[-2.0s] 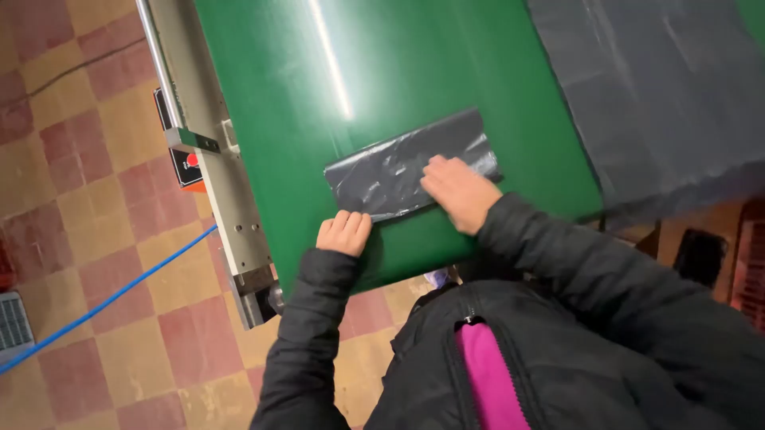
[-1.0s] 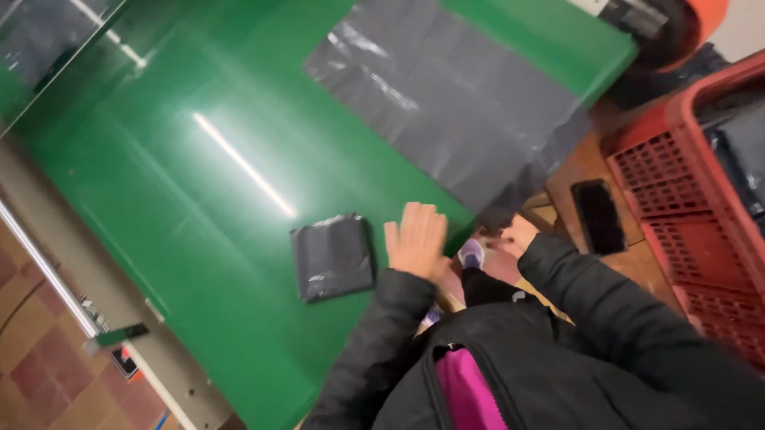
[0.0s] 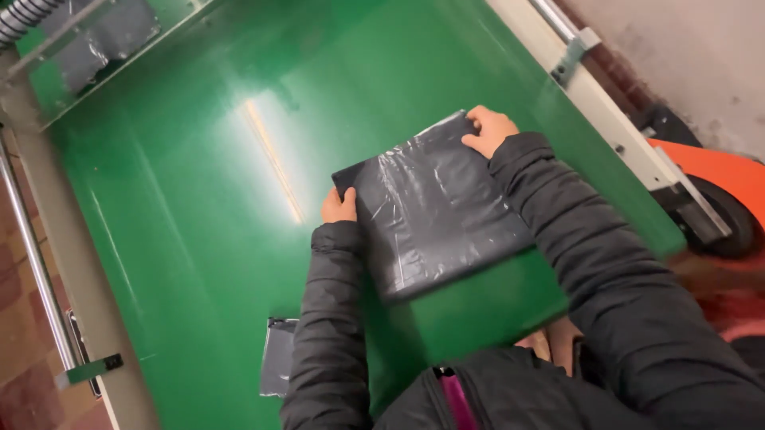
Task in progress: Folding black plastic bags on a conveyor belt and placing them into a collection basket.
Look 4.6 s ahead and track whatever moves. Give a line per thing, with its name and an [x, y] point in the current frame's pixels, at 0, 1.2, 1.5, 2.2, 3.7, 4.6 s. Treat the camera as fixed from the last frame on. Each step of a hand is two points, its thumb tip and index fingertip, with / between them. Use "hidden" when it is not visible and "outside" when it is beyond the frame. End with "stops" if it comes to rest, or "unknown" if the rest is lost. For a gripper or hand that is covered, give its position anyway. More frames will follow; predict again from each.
black plastic bag: [279, 356] [279, 356] [279, 356] [279, 356] [421, 417] outside
black plastic bag: [433, 209] [386, 265] [392, 296] [439, 326] outside outside
left hand: [351, 188]/[347, 187] [399, 275]/[388, 249] [444, 289]/[440, 283] [453, 236]/[432, 234] [406, 405]/[417, 392] outside
right hand: [460, 139]/[465, 120] [475, 237]/[466, 225] [450, 299]/[435, 286] [517, 252]/[517, 249] [444, 423]/[438, 386] outside

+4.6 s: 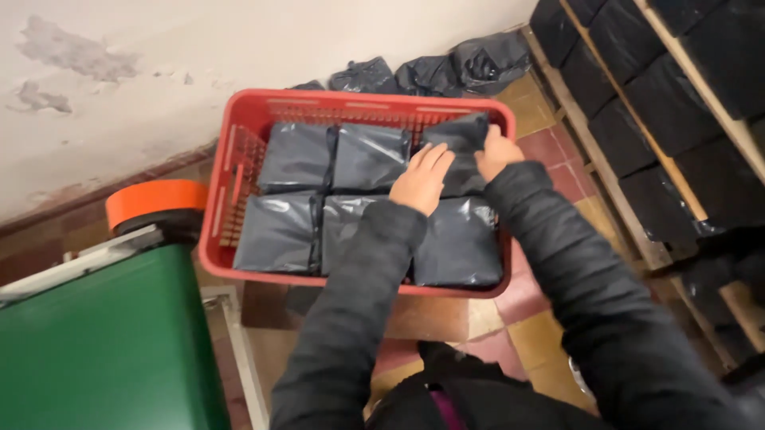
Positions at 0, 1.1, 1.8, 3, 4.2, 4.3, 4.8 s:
left hand: [436, 184]/[447, 155] outside outside outside outside outside outside
right hand: [479, 152]/[491, 133] outside outside outside outside outside outside

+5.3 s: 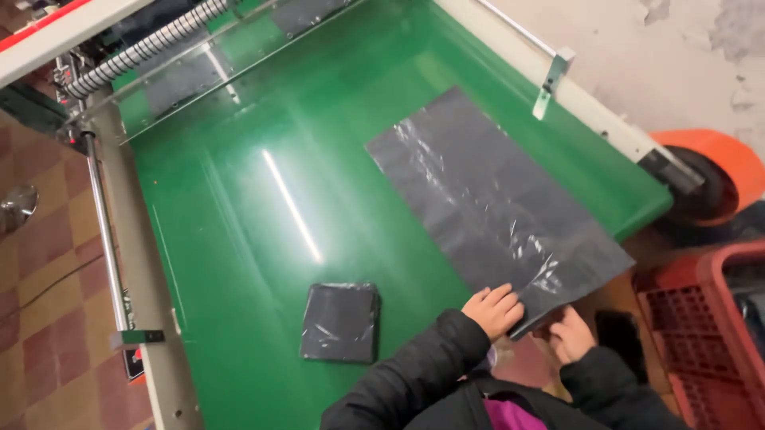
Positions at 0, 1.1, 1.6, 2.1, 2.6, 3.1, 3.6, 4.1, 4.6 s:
black plastic bag: [341, 322] [341, 322] [341, 322] [341, 322] [341, 322] [341, 322] [359, 299] [374, 276] [444, 290]
black plastic bag: [496, 213] [429, 165] [432, 185] [455, 178] [477, 207] [501, 209] [342, 302] [360, 280] [487, 296]
left hand: [511, 315]/[521, 301] [368, 162]/[351, 158] [358, 209]/[391, 194] [423, 244]/[417, 230] [445, 209]/[447, 221] [479, 196]/[466, 199] [322, 289]/[305, 299] [350, 263]/[327, 262] [447, 280]/[444, 263]
right hand: [551, 326]/[548, 293] [438, 128]/[438, 108] [470, 168]/[466, 163] [484, 206]/[473, 195] [502, 231]/[499, 234] [522, 217]/[532, 219] [370, 296]/[370, 264] [377, 278]/[388, 249] [468, 287]/[465, 251]

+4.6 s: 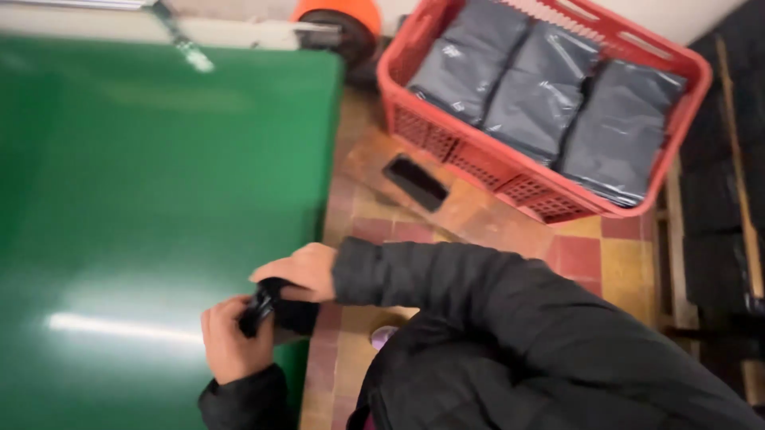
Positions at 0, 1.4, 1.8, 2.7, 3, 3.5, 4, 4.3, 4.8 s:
left hand: [267, 310]/[246, 301] [316, 312]/[311, 320] [296, 406]/[293, 418] outside outside outside outside outside outside

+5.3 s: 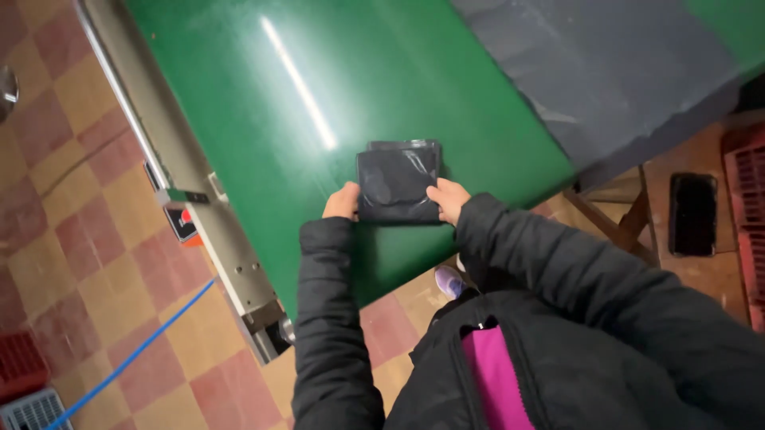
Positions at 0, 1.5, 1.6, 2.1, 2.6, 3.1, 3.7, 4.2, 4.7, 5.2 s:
black plastic bag: [399, 183] [437, 155] [437, 155] [437, 155] [437, 155] [437, 155] [437, 155] [437, 155] [478, 145] [494, 182]
black plastic bag: [604, 66] [578, 48] [574, 58] [572, 40] [587, 44] [612, 45] [650, 74] [599, 103] [481, 135] [493, 171]
left hand: [353, 180]/[355, 197] [521, 6]/[512, 8] [511, 14]/[498, 19] [624, 39]/[612, 7] [500, 59]/[506, 50] [567, 109]/[567, 104] [617, 50]/[595, 56] [559, 118]/[548, 113] [453, 131]/[426, 125] [474, 160]/[462, 147]
right hand: [424, 191]/[421, 190] outside outside outside [704, 10]/[693, 3] [625, 90]/[611, 66] [685, 83]/[669, 79] [616, 112]/[618, 91] [497, 143]/[502, 114] [509, 176]/[528, 119]

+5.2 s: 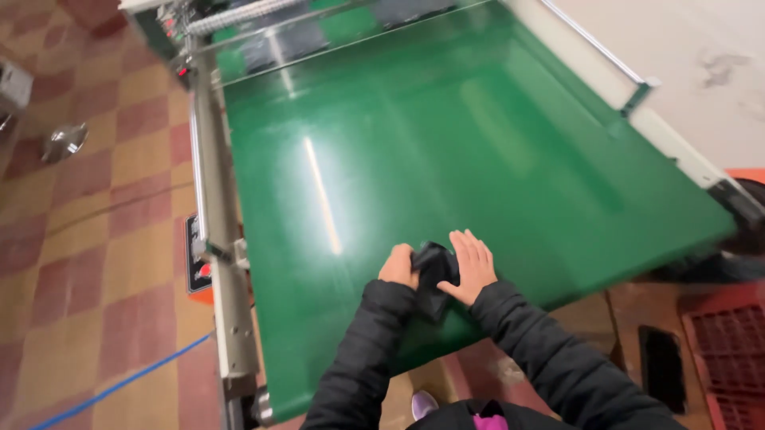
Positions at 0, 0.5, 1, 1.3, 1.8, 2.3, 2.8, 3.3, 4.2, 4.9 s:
black plastic bag: [433, 282] [596, 321] outside outside outside hidden hidden hidden hidden hidden
black plastic bag: [433, 276] [584, 315] outside outside outside hidden hidden hidden hidden hidden
black plastic bag: hidden hidden hidden hidden [336, 109] [336, 109] [274, 262] [324, 256] [304, 240] [317, 254]
left hand: [417, 263]/[407, 249] [606, 302]/[626, 282] outside outside outside/[694, 411] [328, 343]/[311, 313] [254, 368]/[255, 354] [269, 225]/[263, 224] [218, 268]/[263, 252] [315, 318]/[312, 310]
right hand: [445, 278]/[460, 230] [637, 330]/[649, 312] outside outside outside [384, 341]/[368, 302] [385, 346]/[379, 337] [361, 205]/[365, 200] [374, 257]/[365, 252] [330, 325]/[315, 312]

